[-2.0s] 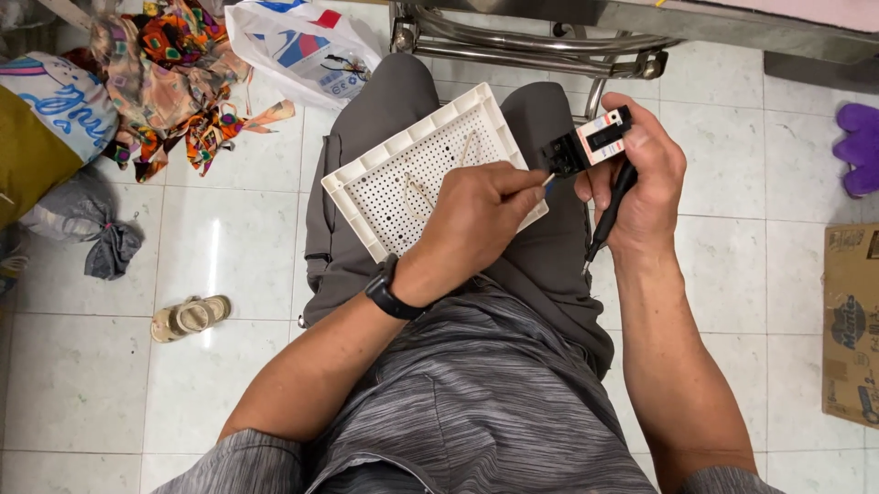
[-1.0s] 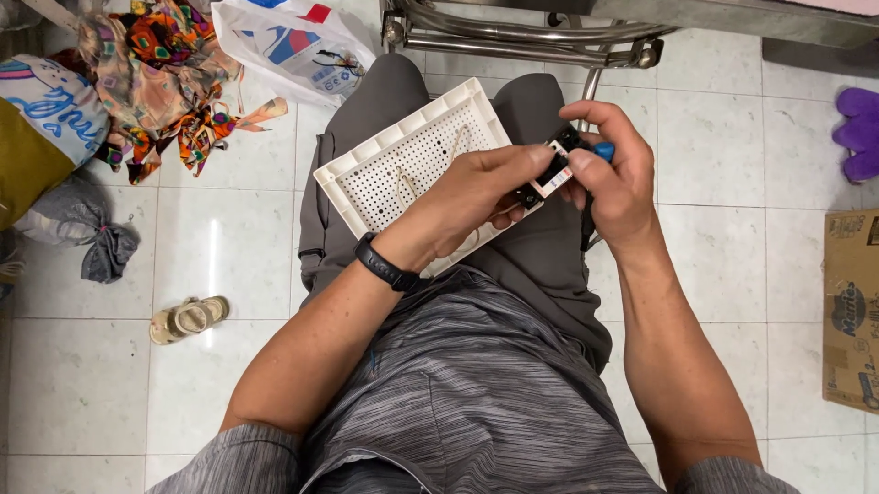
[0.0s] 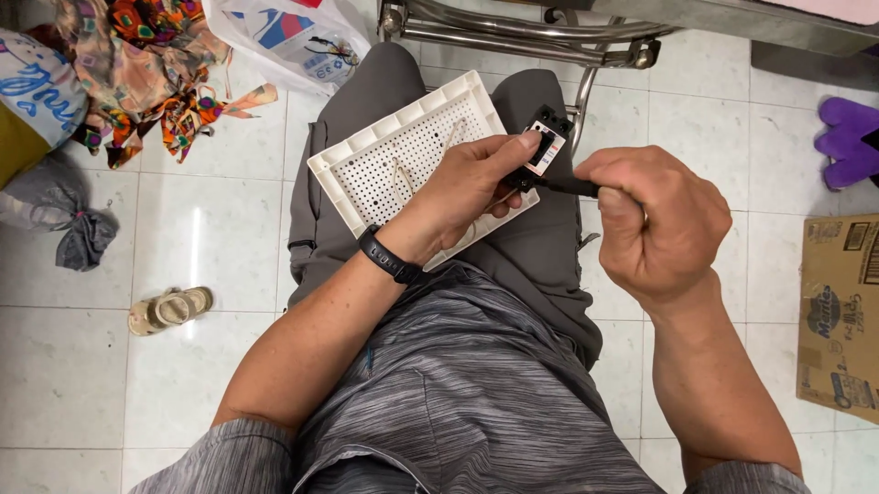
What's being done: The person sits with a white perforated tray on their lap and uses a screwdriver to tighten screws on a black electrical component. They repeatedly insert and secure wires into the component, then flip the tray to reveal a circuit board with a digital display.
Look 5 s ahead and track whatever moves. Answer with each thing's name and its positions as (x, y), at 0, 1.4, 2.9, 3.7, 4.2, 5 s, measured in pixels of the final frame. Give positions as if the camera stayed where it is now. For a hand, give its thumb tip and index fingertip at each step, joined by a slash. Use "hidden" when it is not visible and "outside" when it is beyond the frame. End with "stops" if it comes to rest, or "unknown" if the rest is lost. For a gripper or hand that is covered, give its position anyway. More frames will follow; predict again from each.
black circuit breaker with white label: (538, 148) (526, 148) (521, 153) (522, 147) (531, 146) (590, 163)
black screwdriver with blue cap: (585, 188) (567, 189) (550, 189) (562, 183) (746, 181) (611, 218)
blue wire: (371, 357) (371, 357) (371, 357) (547, 159) (555, 159) (546, 181)
left hand: (536, 135)/(546, 158) (526, 134)/(532, 160) (523, 142)/(522, 171) (527, 136)/(522, 167) (525, 129)/(537, 154) (530, 206)/(541, 162)
right hand: (616, 181)/(602, 175) (535, 194)/(627, 212) (554, 203)/(569, 179) (548, 186)/(571, 173) (782, 127)/(796, 154) (636, 151)/(602, 174)

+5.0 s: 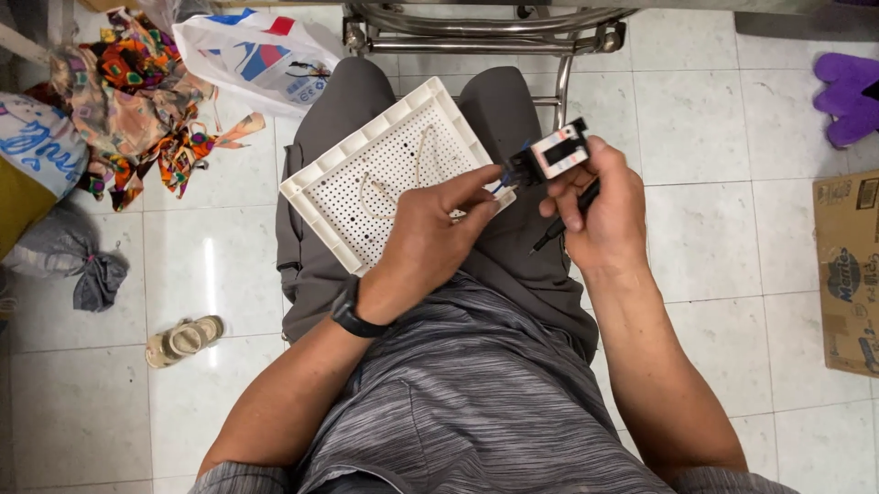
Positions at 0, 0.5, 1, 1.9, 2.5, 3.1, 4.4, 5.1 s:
black circuit breaker with white label: (551, 155) (567, 171) (556, 152) (557, 153) (549, 146) (548, 145) (551, 161) (544, 152)
black screwdriver with blue cap: (578, 207) (573, 222) (560, 208) (549, 210) (551, 203) (549, 202) (526, 231) hidden
white wire: (474, 207) (527, 204) (524, 181) (532, 182) (523, 175) (522, 174) hidden hidden
blue wire: (505, 178) (521, 162) (507, 159) (517, 165) (510, 156) hidden (528, 169) (533, 170)
left hand: (495, 204)/(500, 160) (514, 193)/(504, 191) (499, 176)/(509, 181) (507, 170)/(512, 189) (503, 164)/(510, 169) (501, 161)/(503, 162) (524, 177)/(535, 163) (513, 173)/(511, 183)
right hand: (593, 137)/(563, 164) (599, 154)/(583, 182) (572, 142)/(562, 167) (572, 134)/(556, 160) (582, 126)/(560, 160) (587, 129)/(562, 163) (558, 154)/(535, 130) (568, 144)/(542, 115)

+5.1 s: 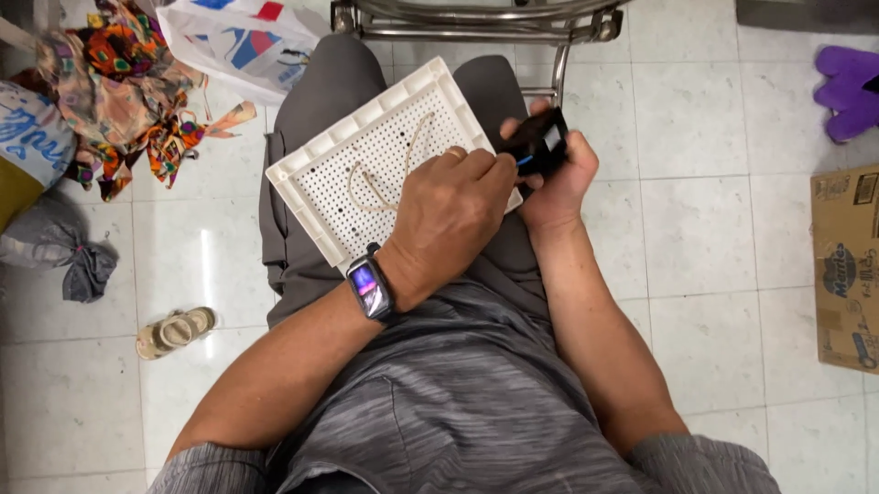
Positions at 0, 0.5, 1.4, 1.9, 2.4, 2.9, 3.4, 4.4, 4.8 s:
black circuit breaker with white label: (537, 143) (543, 142) (543, 141) (545, 142) (526, 143) (515, 162) (511, 163) (513, 176) (514, 182)
black screwdriver with blue cap: hidden hidden (520, 205) (522, 200) (549, 187) (651, 166) (625, 165) (601, 182) (607, 178)
white wire: hidden hidden (513, 166) (517, 162) (506, 170) (494, 178) (483, 179) hidden hidden
blue wire: (523, 161) (522, 152) (503, 135) (515, 130) hidden hidden hidden hidden hidden
left hand: (502, 163)/(500, 173) (503, 161)/(498, 179) (498, 145)/(499, 131) (503, 147)/(498, 105) (532, 167)/(546, 114) (510, 180)/(524, 143) (508, 187)/(520, 150) (508, 193)/(528, 152) (510, 200)/(529, 159)
right hand: (562, 135)/(536, 105) (562, 141)/(540, 107) (562, 122)/(527, 109) (567, 122)/(533, 108) (550, 103)/(509, 141) (731, 89)/(710, 99) (688, 147)/(668, 175) (634, 169)/(632, 169) (645, 153)/(646, 155)

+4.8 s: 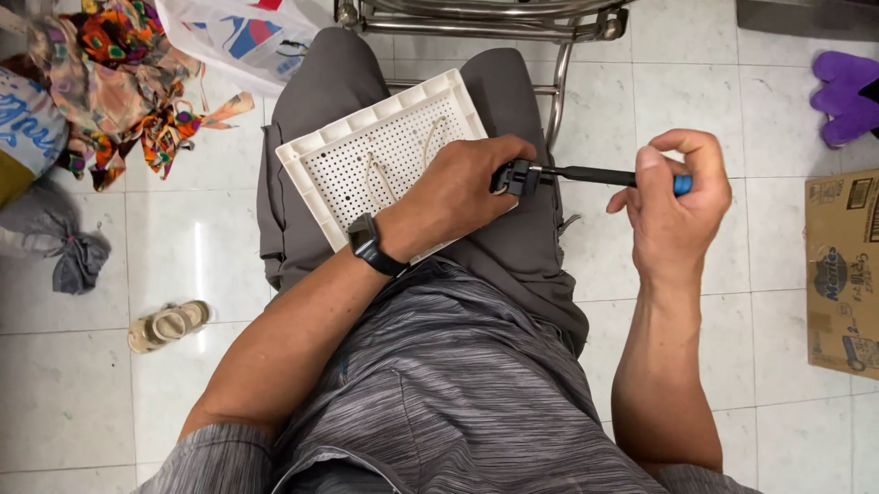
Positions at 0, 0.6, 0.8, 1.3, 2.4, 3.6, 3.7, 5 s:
black circuit breaker with white label: (518, 178) (516, 175) (517, 176) (517, 174) (496, 167) (514, 177) (521, 183) (552, 139)
black screwdriver with blue cap: (611, 177) (604, 166) (603, 162) (604, 161) (580, 187) (575, 239) (565, 221) (563, 179)
white wire: hidden (497, 188) (499, 190) (499, 190) hidden (518, 196) (516, 192) (497, 144)
blue wire: hidden hidden hidden hidden (361, 279) hidden hidden (503, 164)
left hand: (513, 197)/(533, 156) (513, 197)/(526, 110) (516, 199)/(524, 109) (515, 196)/(526, 114) (483, 182)/(511, 139) (491, 186)/(536, 170) (486, 185)/(539, 186) (504, 192)/(508, 151)
right hand: (649, 152)/(651, 155) (645, 149)/(648, 130) (637, 144)/(649, 128) (630, 155)/(645, 131) (566, 167)/(583, 149) (575, 171)/(542, 172) (556, 163)/(527, 166) (565, 97)/(556, 125)

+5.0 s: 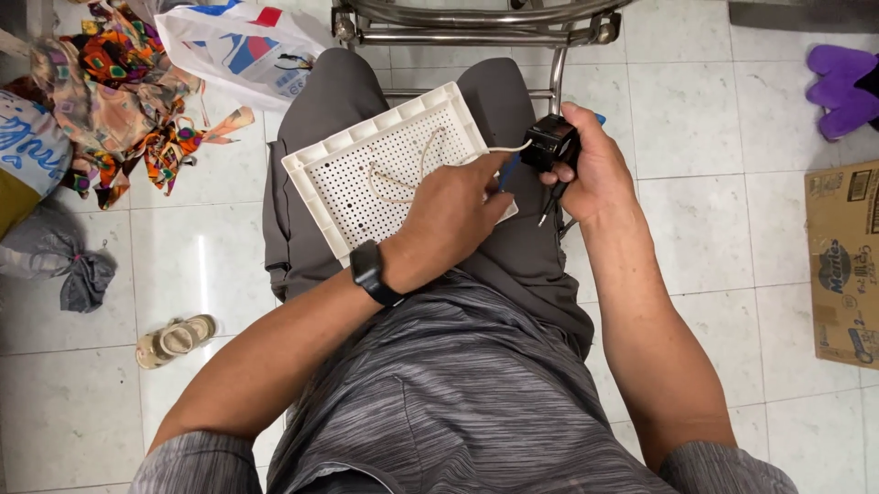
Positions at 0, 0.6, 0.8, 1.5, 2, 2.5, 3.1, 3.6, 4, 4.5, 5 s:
black screwdriver with blue cap: (563, 182) (556, 178) (554, 178) (560, 177) (558, 174) (558, 174) (561, 171) (573, 161) (567, 171) stops
blue wire: (504, 170) (517, 170) (518, 164) (519, 154) (515, 155) (515, 153) (514, 152) (512, 162) stops
left hand: (506, 198)/(508, 157) (501, 181)/(509, 180) (503, 176)/(510, 175) (506, 164)/(514, 168) (503, 167)/(511, 175) (502, 166)/(511, 172) (497, 161)/(504, 168) (497, 169)/(499, 189) (492, 170)/(499, 190) (497, 165)/(504, 184) (498, 164)/(506, 183)
right hand: (562, 102)/(555, 129) (547, 107)/(529, 120) (543, 108)/(526, 119) (546, 103)/(550, 125) (545, 103)/(549, 127) (543, 104)/(547, 127) (548, 103)/(552, 124) (557, 103)/(557, 120) (549, 107)/(554, 131) stops

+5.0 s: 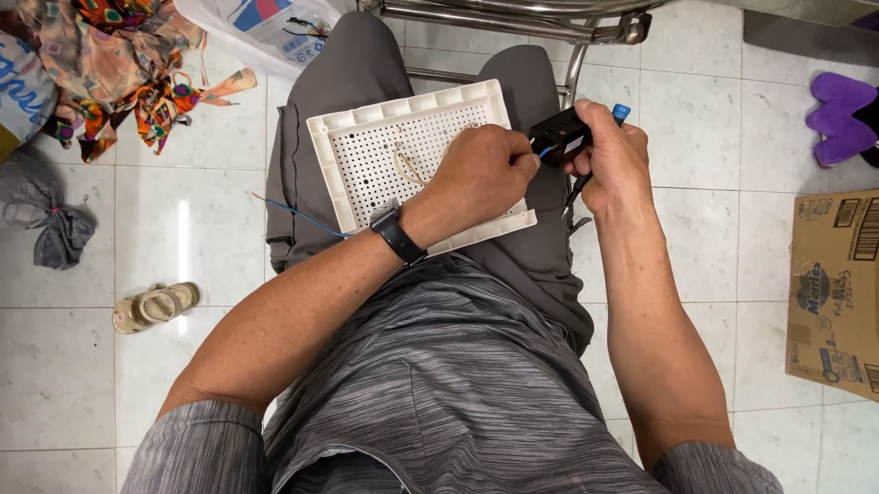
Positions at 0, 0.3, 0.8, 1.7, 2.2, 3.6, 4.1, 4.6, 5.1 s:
black screwdriver with blue cap: (588, 170) (590, 170) (597, 164) (590, 169) (605, 160) (599, 165) (600, 165) (608, 150) (596, 158)
right hand: (578, 102)/(579, 127) (581, 102)/(582, 127) (584, 100)/(583, 126) (582, 100)/(583, 126) (590, 100)/(588, 117) (589, 101)/(586, 124) (588, 104)/(584, 124) (584, 105)/(581, 116) (582, 103)/(603, 131)

